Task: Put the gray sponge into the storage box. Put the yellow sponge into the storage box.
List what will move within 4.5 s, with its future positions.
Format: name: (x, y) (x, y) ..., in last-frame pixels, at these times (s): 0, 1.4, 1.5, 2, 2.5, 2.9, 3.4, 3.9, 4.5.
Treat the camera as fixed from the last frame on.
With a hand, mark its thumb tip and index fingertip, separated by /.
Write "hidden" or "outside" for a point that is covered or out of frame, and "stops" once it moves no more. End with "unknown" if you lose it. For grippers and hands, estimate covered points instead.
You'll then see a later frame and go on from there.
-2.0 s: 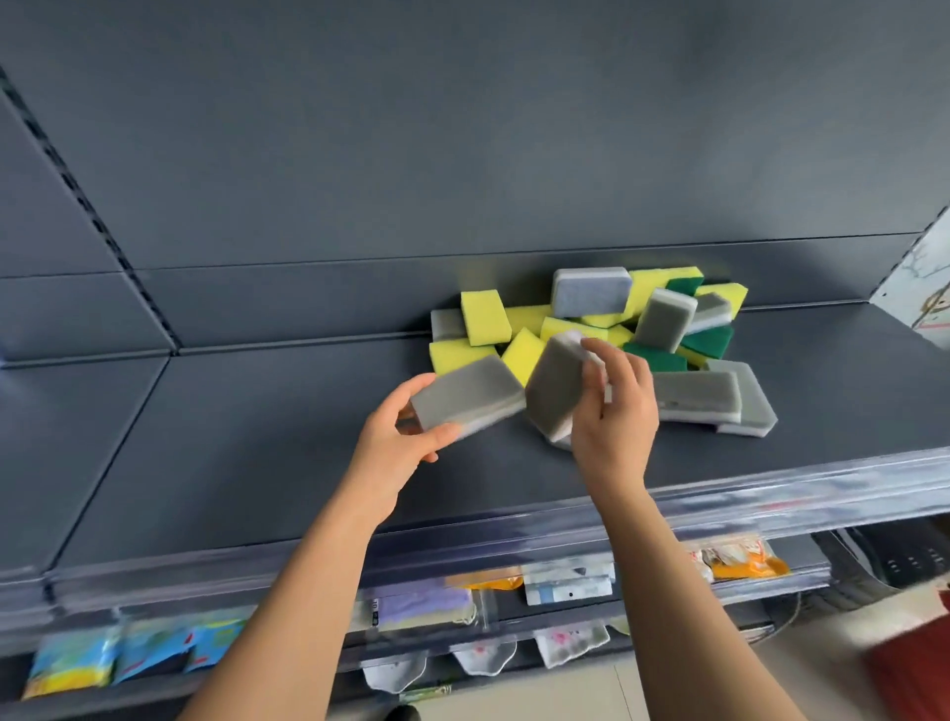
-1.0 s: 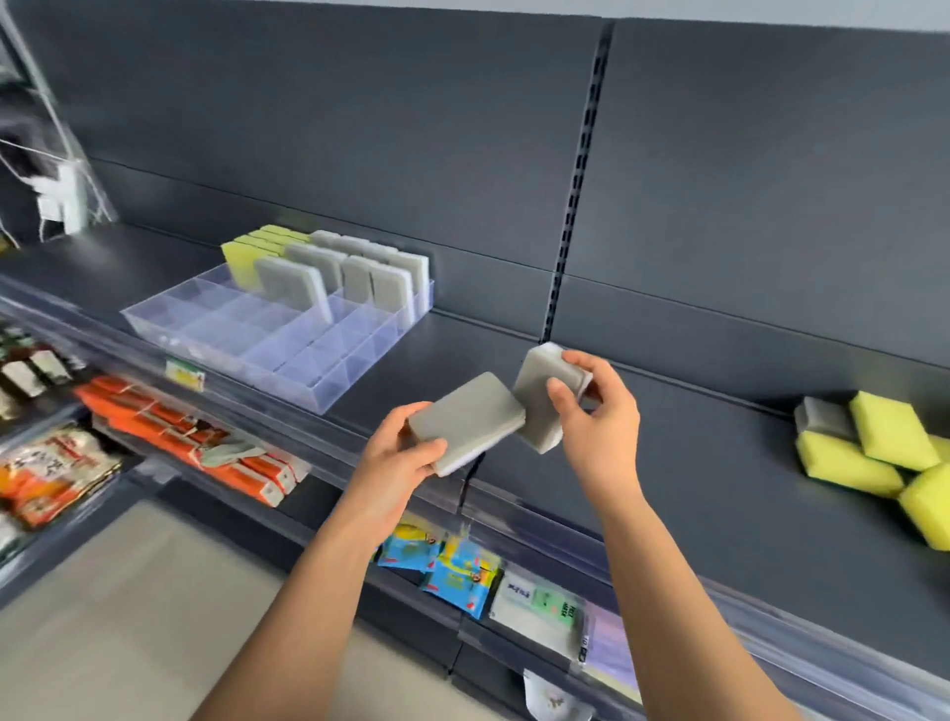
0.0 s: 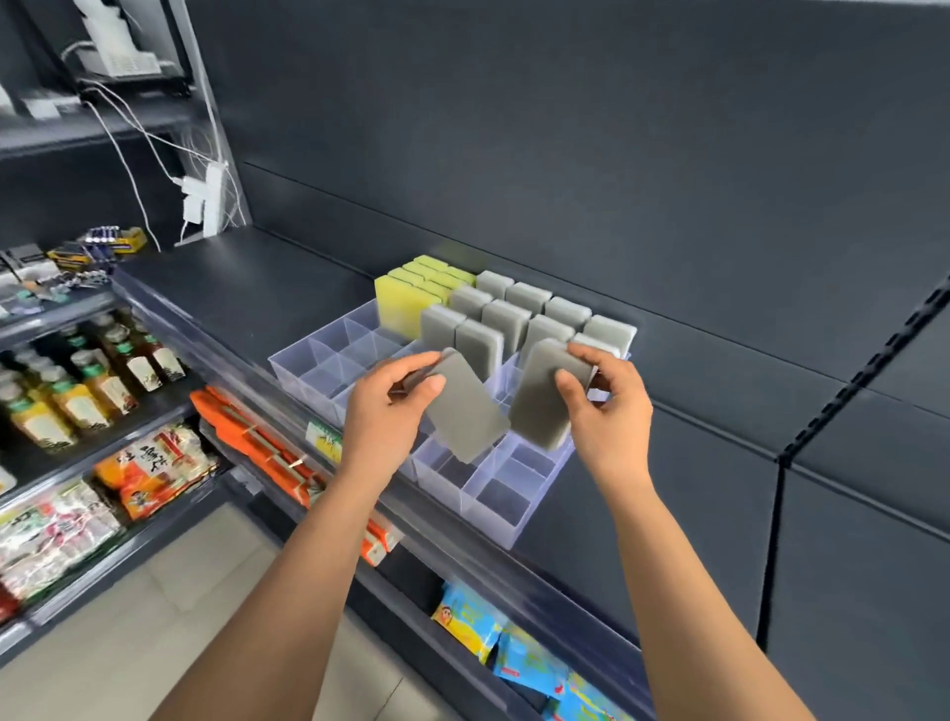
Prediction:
gray sponge: (460, 406) (527, 353) (529, 353) (530, 364) (531, 380) (524, 374) stops
gray sponge: (546, 392) (562, 401) (563, 400) (562, 398) (558, 397) (566, 394) stops
left hand: (438, 376)/(441, 349) (522, 331)/(540, 323) (522, 331)/(540, 324) (518, 340)/(537, 338) (512, 367)/(525, 365) (515, 379)/(528, 356) (592, 450)/(627, 420) (832, 673)/(901, 649) outside
right hand: (563, 373)/(568, 346) (590, 399)/(578, 380) (590, 399)/(579, 383) (593, 397)/(576, 366) (586, 398)/(570, 371) (575, 411)/(582, 362) (651, 511)/(695, 472) outside outside

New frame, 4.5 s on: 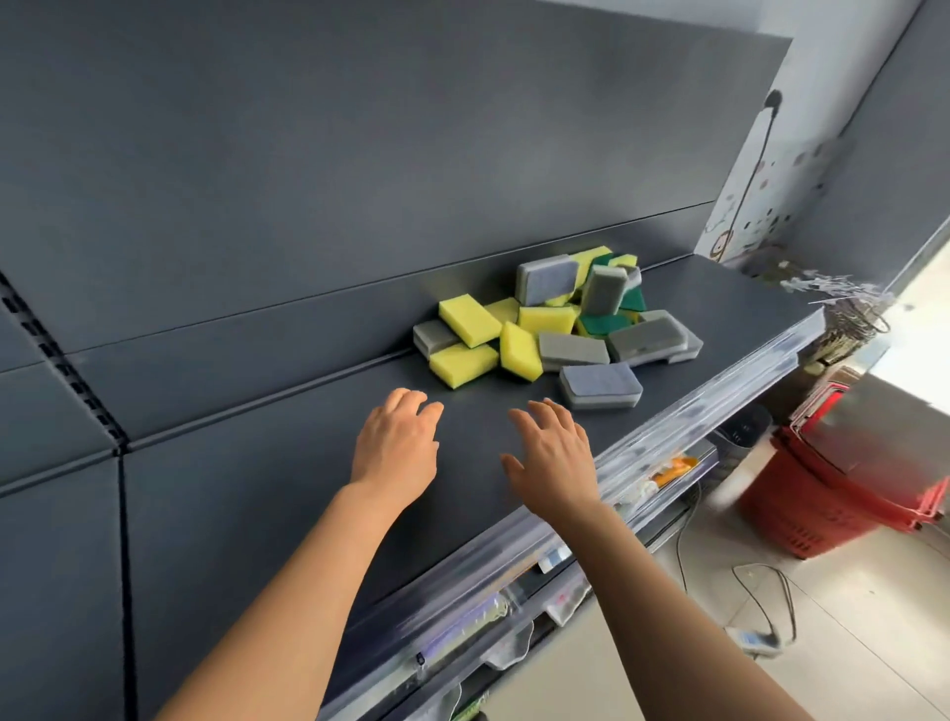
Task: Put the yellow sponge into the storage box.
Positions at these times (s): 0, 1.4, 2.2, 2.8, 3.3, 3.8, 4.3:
yellow sponge: (463, 364) (436, 440) outside hidden hidden hidden hidden
yellow sponge: (520, 351) (484, 432) (154, 700) hidden hidden hidden hidden
left hand: (439, 432)/(440, 391) (432, 438)/(410, 434) outside unknown
right hand: (502, 448)/(512, 399) (485, 431)/(470, 401) (142, 685)/(88, 645) unknown

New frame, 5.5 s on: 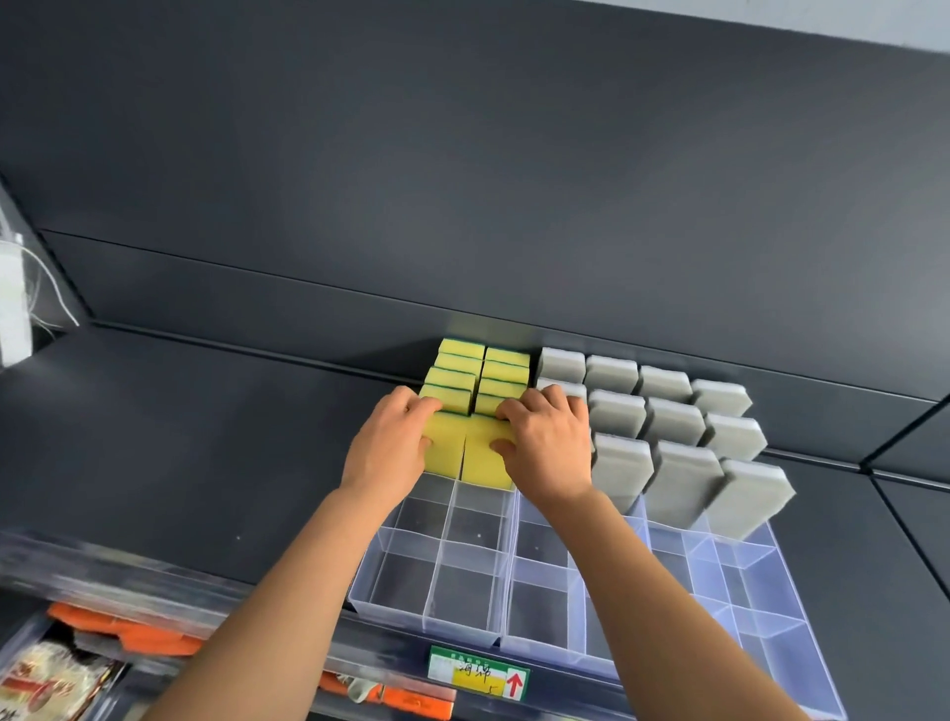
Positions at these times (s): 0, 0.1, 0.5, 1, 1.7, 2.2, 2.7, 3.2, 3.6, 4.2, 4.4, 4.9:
left hand: (421, 437)/(435, 403) (422, 443)/(434, 409) (414, 458)/(428, 414) (519, 485)/(543, 440) outside outside outside outside outside outside outside outside
right hand: (497, 462)/(507, 429) (497, 464)/(509, 431) (494, 461)/(507, 424) (627, 508)/(649, 465) outside outside outside outside outside outside outside outside

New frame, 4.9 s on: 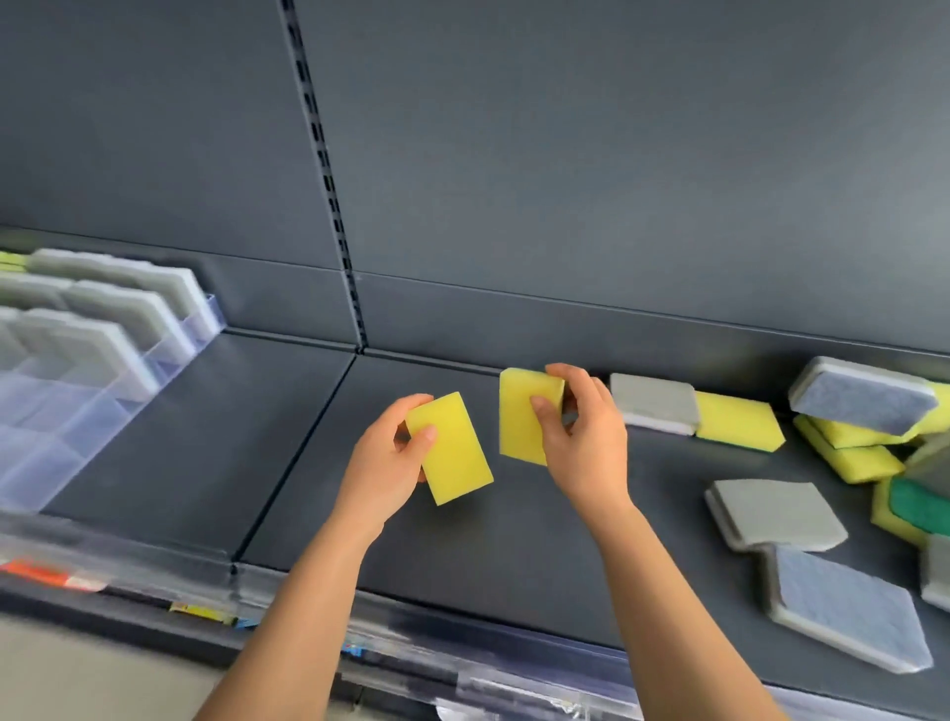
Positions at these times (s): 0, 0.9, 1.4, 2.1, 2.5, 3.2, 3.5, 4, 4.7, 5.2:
yellow sponge: (450, 447) outside outside outside outside outside outside outside outside outside
yellow sponge: (528, 416) (40, 471) outside outside outside outside outside outside stops
left hand: (427, 425)/(434, 398) outside outside outside outside outside outside outside outside (31, 542)/(52, 492)
right hand: (540, 395)/(545, 370) (27, 445)/(35, 414) outside outside outside outside outside outside outside (87, 590)/(127, 540)

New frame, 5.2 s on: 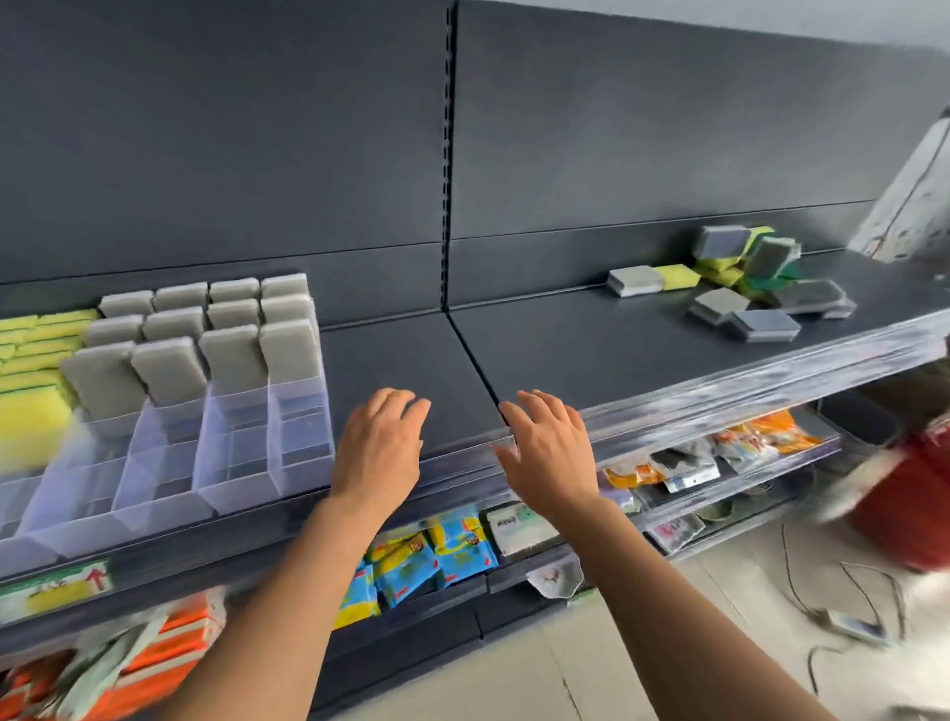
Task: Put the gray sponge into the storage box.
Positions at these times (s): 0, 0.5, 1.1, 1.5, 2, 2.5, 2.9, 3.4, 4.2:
gray sponge: (718, 305) (718, 305) (718, 305) (718, 305) (723, 293) (680, 318) (613, 347) (498, 411) (208, 445)
gray sponge: (764, 324) (764, 324) (764, 324) (764, 324) (751, 307) (730, 301) (668, 318) (557, 373) (301, 392)
left hand: (408, 461)/(417, 413) (571, 404)/(583, 370) (691, 327)/(696, 309) (727, 306)/(703, 283) (723, 299)/(712, 285) (664, 308)/(658, 287) (596, 340)/(581, 329) (473, 411)/(460, 400) (150, 442)/(127, 414)
right hand: (499, 446)/(505, 407) (652, 400)/(663, 367) (746, 345)/(757, 323) (750, 339)/(751, 309) (754, 306)/(750, 303) (734, 268)/(726, 268) (663, 284)/(659, 285) (547, 334)/(545, 332) (288, 357)/(290, 341)

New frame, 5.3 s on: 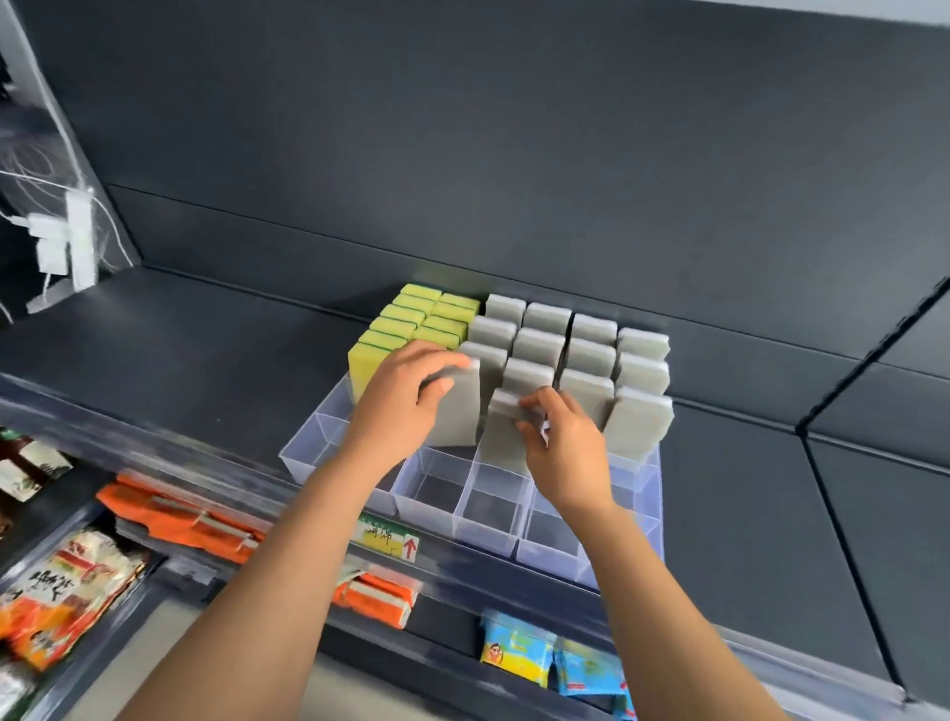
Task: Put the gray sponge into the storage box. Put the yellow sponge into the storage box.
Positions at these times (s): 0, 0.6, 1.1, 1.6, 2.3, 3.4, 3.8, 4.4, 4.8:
gray sponge: (456, 404) (464, 425) (457, 419) (457, 419) (457, 419) (457, 419) (457, 419) hidden hidden
left hand: (441, 376)/(469, 358) (450, 413)/(471, 396) (461, 350)/(480, 334) (468, 367)/(475, 365) (466, 367)/(475, 363) (595, 477)/(622, 444) (813, 620)/(852, 579) outside outside
right hand: (526, 421)/(524, 407) (529, 429)/(520, 413) (538, 386)/(531, 385) (538, 390)/(527, 383) (535, 393)/(526, 391) (690, 514)/(728, 475) outside outside outside

